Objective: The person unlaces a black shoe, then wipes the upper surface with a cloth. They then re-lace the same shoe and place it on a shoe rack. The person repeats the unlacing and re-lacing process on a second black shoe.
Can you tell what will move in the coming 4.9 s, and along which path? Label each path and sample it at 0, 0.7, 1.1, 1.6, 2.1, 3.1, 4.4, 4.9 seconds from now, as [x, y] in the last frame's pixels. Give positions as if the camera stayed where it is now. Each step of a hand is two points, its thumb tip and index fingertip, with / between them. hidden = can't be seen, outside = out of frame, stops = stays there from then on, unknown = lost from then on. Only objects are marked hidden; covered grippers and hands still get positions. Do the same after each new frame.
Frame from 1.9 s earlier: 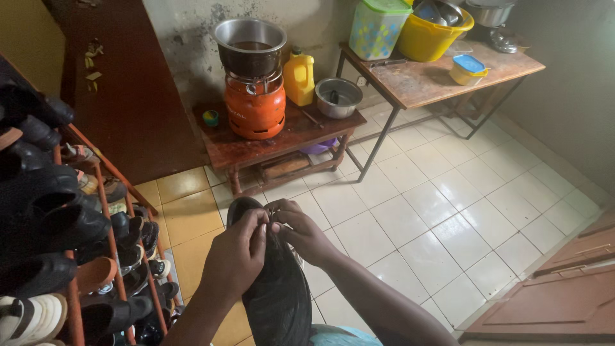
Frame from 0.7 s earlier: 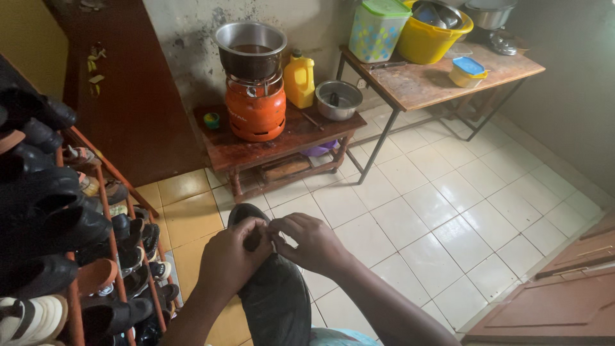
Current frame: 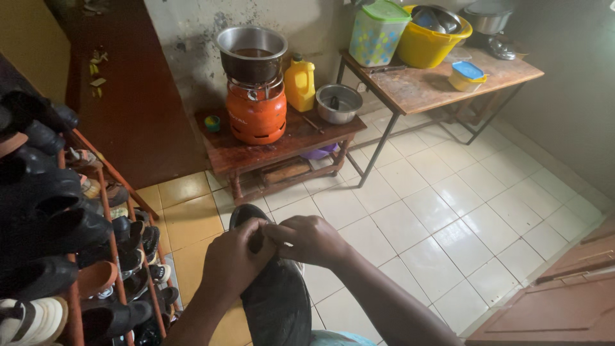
black leather lace-up shoe: [273, 283] [269, 279] [266, 280] [265, 278] [267, 276] [265, 279] [250, 236] [249, 233]
left hand: [275, 239]/[266, 226] [273, 232]/[268, 219] [268, 229]/[260, 220] [267, 229]/[261, 220] [264, 229]/[263, 221] [267, 232]/[261, 227] [211, 231]/[188, 228] [230, 228]/[231, 222]
right hand: [277, 249]/[266, 231] [276, 231]/[271, 226] [277, 235]/[273, 228] [275, 230]/[271, 224] [275, 233]/[271, 227] [269, 230]/[267, 224] [288, 226]/[278, 212] [256, 251]/[257, 227]

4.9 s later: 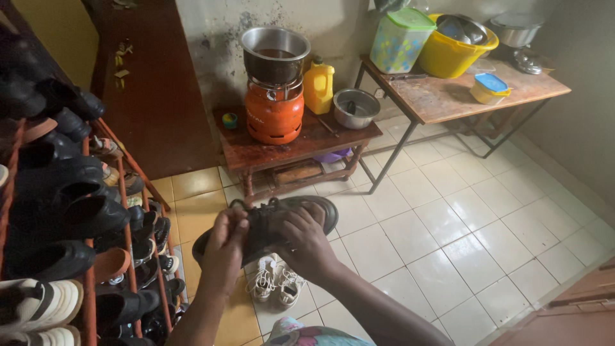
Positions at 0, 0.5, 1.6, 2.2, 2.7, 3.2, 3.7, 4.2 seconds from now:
black leather lace-up shoe: [263, 232] [265, 225] [275, 229] [280, 267] [279, 278] [280, 282] [278, 284] [275, 287]
left hand: [245, 224]/[246, 219] [247, 239]/[231, 211] [266, 237]/[265, 217] [271, 261]/[276, 231] [288, 239]/[288, 235] [287, 238]/[285, 225] [287, 241]/[287, 226] [288, 243]/[288, 235]
right hand: [269, 250]/[272, 226] [277, 247]/[272, 237] [288, 235]/[284, 237] [287, 231]/[283, 232] [294, 237]/[294, 230] [300, 231]/[301, 226] [293, 233]/[295, 232] [293, 249]/[295, 240]

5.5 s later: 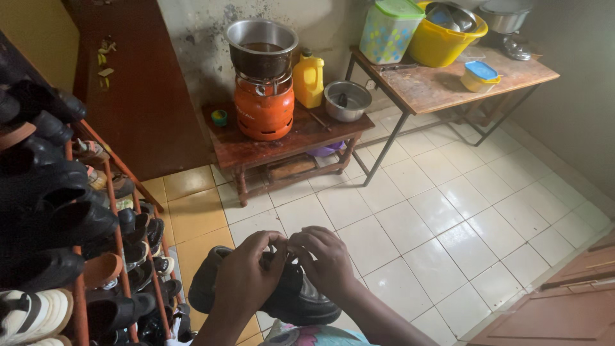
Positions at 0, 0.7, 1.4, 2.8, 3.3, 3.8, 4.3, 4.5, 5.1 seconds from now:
black leather lace-up shoe: [267, 287] [272, 287] [282, 295] [280, 293] [281, 293] [283, 293] [273, 293] [275, 293] [280, 294]
left hand: [286, 246]/[280, 239] [289, 246]/[283, 235] [295, 247]/[290, 236] [294, 257]/[289, 244] [288, 252]/[291, 247] [289, 258]/[292, 245] [293, 260]/[288, 249] [296, 249]/[291, 242] [282, 257]/[290, 245]
right hand: [295, 250]/[292, 241] [295, 246]/[290, 238] [303, 250]/[298, 239] [303, 249]/[306, 244] [297, 254]/[302, 254] [301, 247]/[300, 250] [303, 254]/[305, 244] stops

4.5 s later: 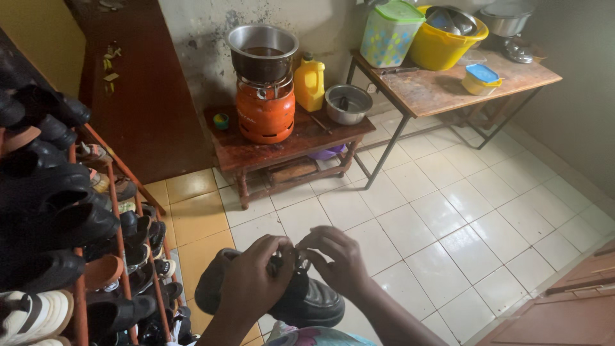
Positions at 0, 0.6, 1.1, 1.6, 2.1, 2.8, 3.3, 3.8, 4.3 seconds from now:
left hand: [292, 248]/[288, 241] [279, 256]/[287, 245] [289, 258]/[280, 253] [287, 256]/[284, 244] [299, 262]/[291, 248] [290, 247]/[286, 239] [291, 242]/[287, 237] [287, 246]/[280, 241] [289, 254]/[291, 233]

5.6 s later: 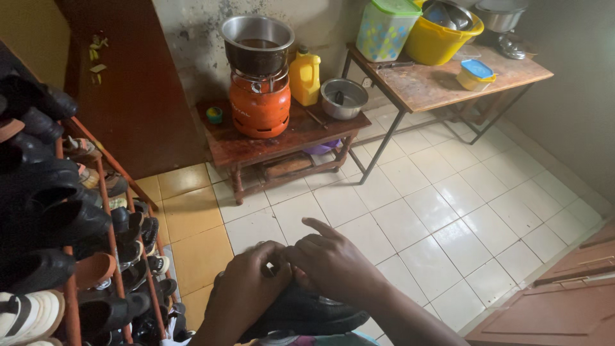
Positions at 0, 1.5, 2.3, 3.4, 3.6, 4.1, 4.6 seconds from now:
black leather lace-up shoe: [286, 307] [284, 304] [286, 305] [286, 302] [283, 302] [285, 300] [289, 256]
left hand: [289, 266]/[283, 251] [290, 260]/[286, 255] [289, 264]/[291, 255] [295, 261]/[296, 258] [292, 263]/[294, 254] [274, 255]/[281, 249] [270, 241]/[264, 234]
right hand: [300, 271]/[286, 258] [298, 267]/[300, 258] [305, 261]/[305, 259] [302, 256]/[302, 251] [298, 267]/[298, 259] [307, 259]/[297, 250] [298, 284]/[292, 273]

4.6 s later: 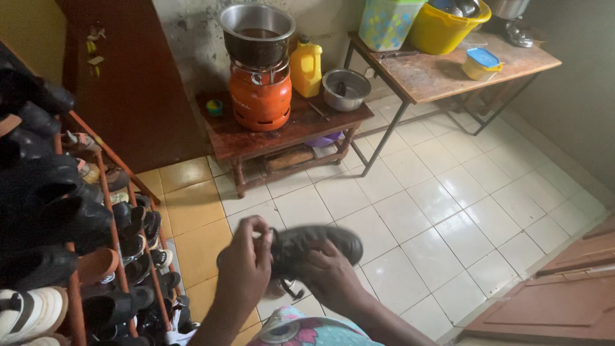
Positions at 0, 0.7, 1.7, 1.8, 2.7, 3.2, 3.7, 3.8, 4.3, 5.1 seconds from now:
black leather lace-up shoe: [289, 252] [299, 227] [300, 267] [299, 266] [266, 260] [258, 260] [249, 255] [250, 257] [269, 253] [251, 215]
left hand: [269, 237]/[263, 231] [285, 233]/[282, 223] [297, 261]/[300, 234] [301, 257]/[301, 233] [269, 212]/[265, 206] [238, 214]/[249, 206] [221, 216]/[232, 215] [232, 216]/[241, 217] [247, 227]/[242, 223] [240, 230]/[236, 222]
right hand: [298, 280]/[292, 269] [303, 258]/[298, 256] [308, 248]/[313, 240] [305, 244]/[312, 235] [279, 209]/[286, 236] [273, 177]/[256, 190] [260, 242]/[253, 234] [258, 234]/[251, 226] [269, 223]/[263, 226] [265, 231]/[258, 232]

